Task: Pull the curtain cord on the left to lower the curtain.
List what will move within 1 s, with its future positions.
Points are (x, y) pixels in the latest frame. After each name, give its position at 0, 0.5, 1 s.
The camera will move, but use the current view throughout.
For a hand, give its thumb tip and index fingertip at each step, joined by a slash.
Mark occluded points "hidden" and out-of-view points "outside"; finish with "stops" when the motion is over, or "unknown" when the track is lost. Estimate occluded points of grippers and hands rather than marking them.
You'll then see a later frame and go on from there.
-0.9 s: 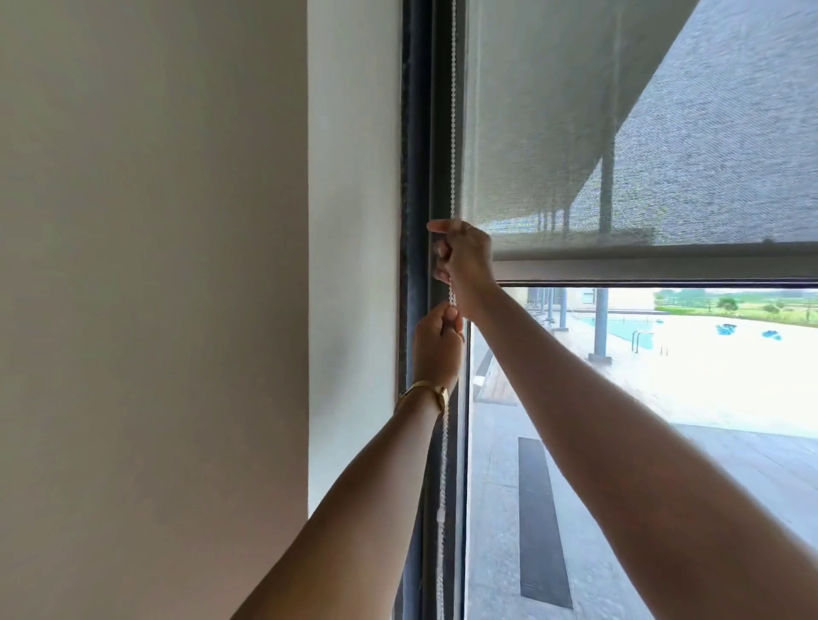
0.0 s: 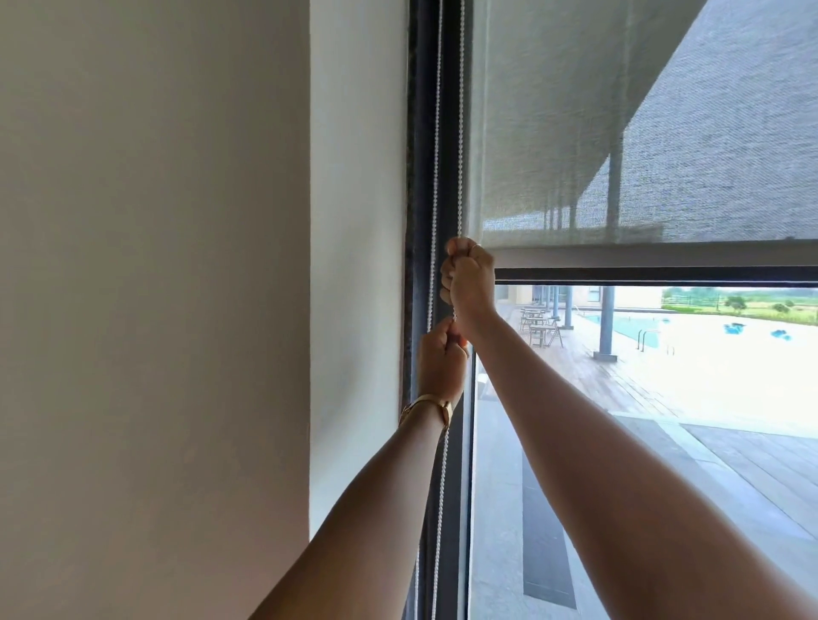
gray mesh roller blind: (645, 132) (688, 114) (688, 114)
left hand: (450, 352)/(467, 350) (446, 335)/(462, 342) (464, 351)/(481, 352)
right hand: (457, 278)/(444, 259) (464, 279)/(439, 272) (483, 281)/(467, 277)

